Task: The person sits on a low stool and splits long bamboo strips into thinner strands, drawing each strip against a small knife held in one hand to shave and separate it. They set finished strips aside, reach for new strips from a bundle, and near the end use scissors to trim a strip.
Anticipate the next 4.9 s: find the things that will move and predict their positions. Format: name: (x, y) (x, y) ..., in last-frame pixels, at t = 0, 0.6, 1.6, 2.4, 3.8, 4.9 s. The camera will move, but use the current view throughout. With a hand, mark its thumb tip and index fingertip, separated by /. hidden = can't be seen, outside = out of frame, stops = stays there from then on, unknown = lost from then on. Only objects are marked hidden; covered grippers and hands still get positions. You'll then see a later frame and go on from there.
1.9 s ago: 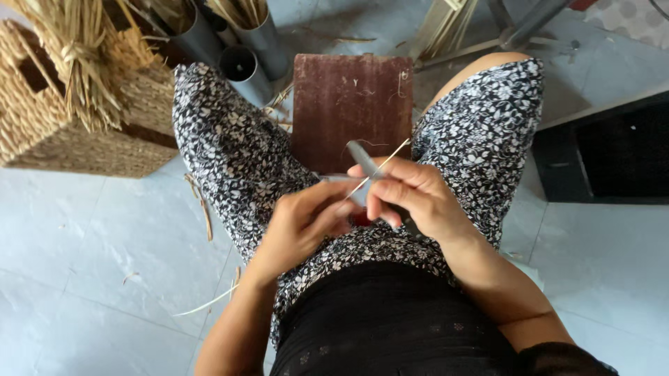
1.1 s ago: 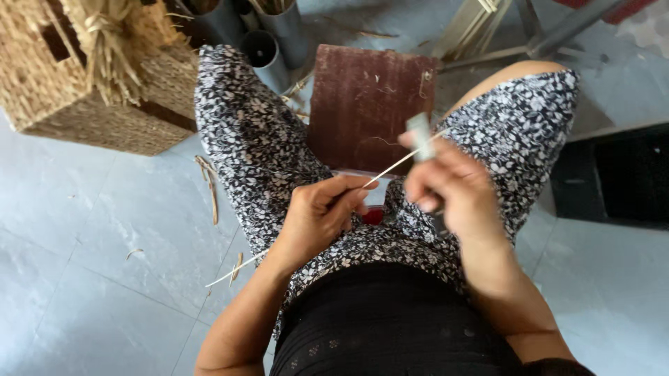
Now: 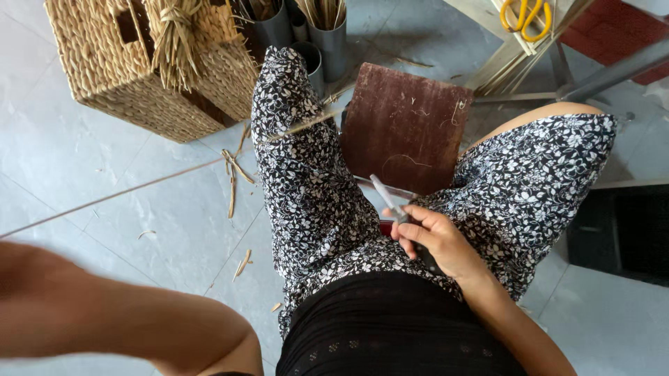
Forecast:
small knife with black handle: (403, 218) (462, 170) (396, 205) (425, 190) (417, 209) (414, 208)
long thin bamboo strip: (167, 176) (350, 192) (318, 220) (314, 225) (311, 226) (320, 222)
left hand: outside (302, 218)/(312, 236) (381, 175)/(379, 164) (390, 181)/(389, 169) (396, 180)/(395, 167) (391, 175)/(396, 160)
right hand: (400, 226)/(386, 213) (434, 175)/(429, 172) (401, 201)/(379, 201) (427, 200)/(428, 147) (427, 203)/(410, 166) (424, 199)/(408, 166)

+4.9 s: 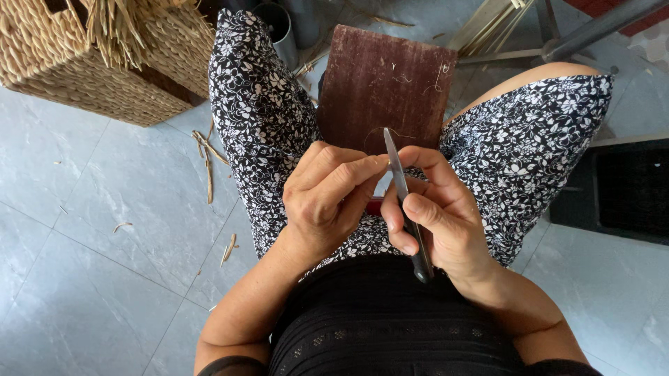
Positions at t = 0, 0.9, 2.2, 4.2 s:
small knife with black handle: (406, 206) (413, 194) (407, 181) (416, 188)
long thin bamboo strip: (303, 230) (292, 207) (286, 218) hidden
left hand: (379, 170)/(383, 156) (383, 165)/(389, 148) (358, 132)/(356, 130) outside
right hand: (416, 196)/(397, 159) (425, 182)/(402, 153) (416, 166)/(398, 151) (404, 169)/(380, 151)

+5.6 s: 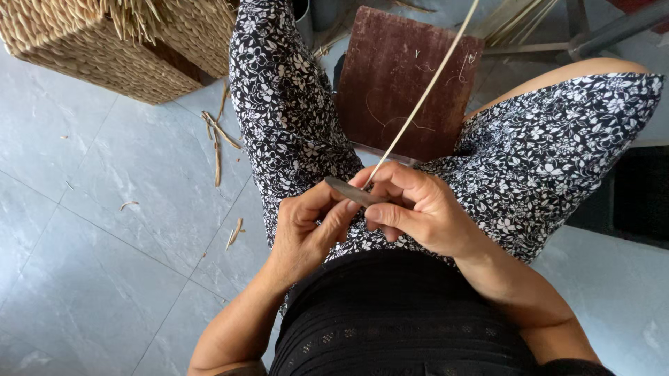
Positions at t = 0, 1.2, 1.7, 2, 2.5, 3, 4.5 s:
small knife with black handle: (376, 205) (398, 189) (433, 175) (405, 191) (427, 180) (437, 171) (422, 181)
long thin bamboo strip: (414, 113) (434, 119) (453, 129) (452, 113) (459, 120) (467, 122) (477, 106)
left hand: (355, 201)/(362, 202) (351, 222)/(353, 229) (347, 234)/(350, 232) (373, 200)/(378, 199) (358, 218)/(362, 224) (338, 226)/(343, 223) (383, 185)/(390, 186)
right hand: (371, 211)/(357, 190) (390, 194)/(376, 184) (427, 172)/(418, 161) (400, 191)/(388, 181) (419, 178)/(409, 174) (427, 170)/(416, 164) (413, 178)/(396, 166)

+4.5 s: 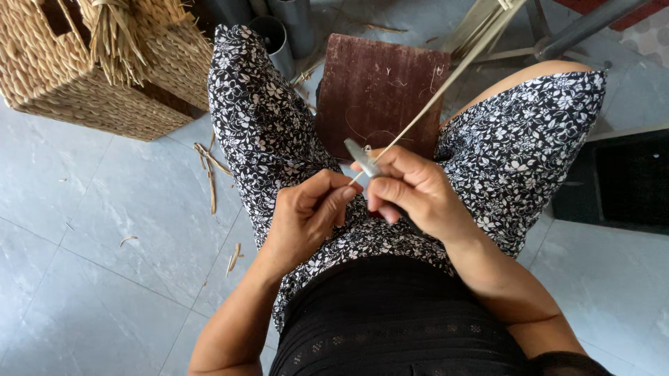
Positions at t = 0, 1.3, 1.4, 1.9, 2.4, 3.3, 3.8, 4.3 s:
small knife with black handle: (385, 183) (473, 157) (431, 173) (377, 189) (412, 171) (395, 188) (417, 170) (478, 154)
long thin bamboo strip: (424, 111) (374, 108) (391, 119) (374, 160) (374, 171) (371, 173) (368, 180) (346, 173)
left hand: (351, 191)/(358, 190) (285, 212)/(294, 213) (298, 215)/(307, 218) (336, 195)/(343, 189) (335, 199)/(343, 207) (333, 198)/(340, 207) (327, 208)/(334, 220) (314, 197)/(323, 207)
right hand: (376, 181)/(360, 171) (479, 130)/(466, 108) (428, 162)/(415, 126) (373, 185)/(358, 172) (407, 157)/(391, 151) (388, 175)/(371, 163) (414, 157)/(400, 148) (482, 121)/(468, 101)

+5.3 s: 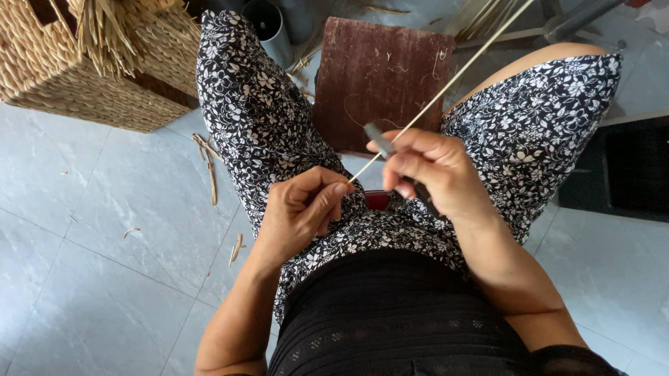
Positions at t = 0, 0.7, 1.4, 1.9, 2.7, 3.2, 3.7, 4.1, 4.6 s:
small knife with black handle: (401, 168) (432, 145) (431, 148) (400, 158) (440, 134) (420, 149) (419, 150) (380, 177) (383, 177)
long thin bamboo strip: (397, 138) (404, 132) (413, 128) (394, 136) (399, 132) (405, 126) (404, 128) (396, 123) (393, 128)
left hand: (341, 184)/(349, 190) (341, 181)/(351, 181) (336, 192)/(343, 193) (347, 181)/(357, 176) (338, 186)/(346, 190) (339, 182)/(346, 182) (337, 188)/(345, 194) (347, 177)/(354, 180) (345, 179)/(350, 182)
right hand: (395, 156)/(379, 154) (422, 133)/(404, 121) (428, 130)/(410, 123) (397, 151)/(379, 140) (436, 117)/(419, 102) (415, 139)/(397, 126) (413, 134)/(396, 131) (369, 170)/(349, 158) (375, 170)/(359, 161)

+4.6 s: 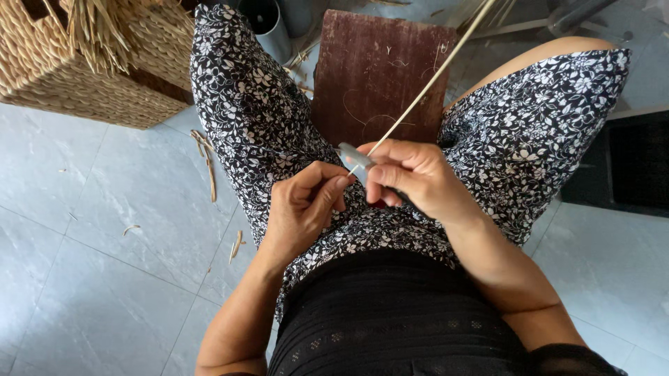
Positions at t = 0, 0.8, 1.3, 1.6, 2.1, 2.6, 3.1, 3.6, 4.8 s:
small knife with black handle: (382, 178) (405, 156) (372, 177) (405, 152) (418, 144) (510, 44) outside outside outside
long thin bamboo strip: (392, 128) (397, 126) (387, 122) (389, 127) (399, 120) outside hidden hidden hidden
left hand: (343, 180)/(349, 183) (340, 181)/(351, 177) (344, 175)/(350, 175) (338, 185)/(342, 187) (334, 182)/(339, 181) (392, 135)/(391, 111) outside outside outside
right hand: (373, 171)/(357, 162) (395, 145)/(378, 136) (365, 172)/(357, 165) (396, 135)/(382, 142) (408, 129)/(388, 117) (502, 12)/(489, 4) outside outside outside

